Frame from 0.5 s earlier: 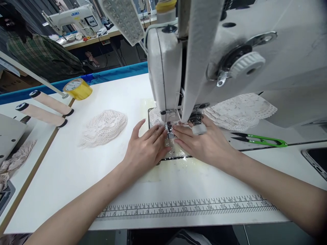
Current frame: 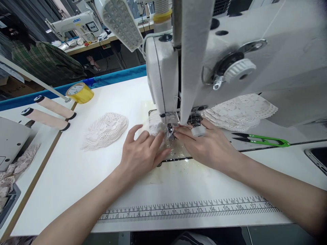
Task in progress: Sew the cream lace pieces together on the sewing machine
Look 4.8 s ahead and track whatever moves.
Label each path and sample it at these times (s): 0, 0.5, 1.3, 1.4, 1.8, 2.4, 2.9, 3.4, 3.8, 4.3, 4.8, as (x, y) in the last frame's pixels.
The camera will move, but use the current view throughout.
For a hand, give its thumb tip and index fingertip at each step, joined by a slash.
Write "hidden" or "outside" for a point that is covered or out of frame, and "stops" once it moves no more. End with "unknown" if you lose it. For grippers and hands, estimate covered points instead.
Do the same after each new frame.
cream lace piece: (159, 125) (172, 148) (174, 146) (174, 146) (170, 140) (170, 140) (169, 139) (169, 136) (167, 131) (165, 128) (163, 124)
left hand: (169, 145)/(165, 131) (170, 150)/(173, 139) (176, 150)/(174, 137) (176, 150)/(174, 137) (168, 157)/(170, 154) (169, 155)/(175, 146) (168, 150)/(174, 141) (174, 155)/(174, 143) (176, 160)/(175, 145) (176, 158)/(172, 142) (172, 152)/(173, 137)
right hand: (187, 135)/(178, 137) (185, 138)/(180, 140) (185, 137)/(179, 138) (186, 137)/(180, 139) (180, 154)/(178, 146) (183, 145)/(177, 151) (184, 140)/(175, 144) (181, 141)/(174, 143) (181, 142)/(174, 142) (184, 139)/(175, 139) (186, 136)/(176, 135)

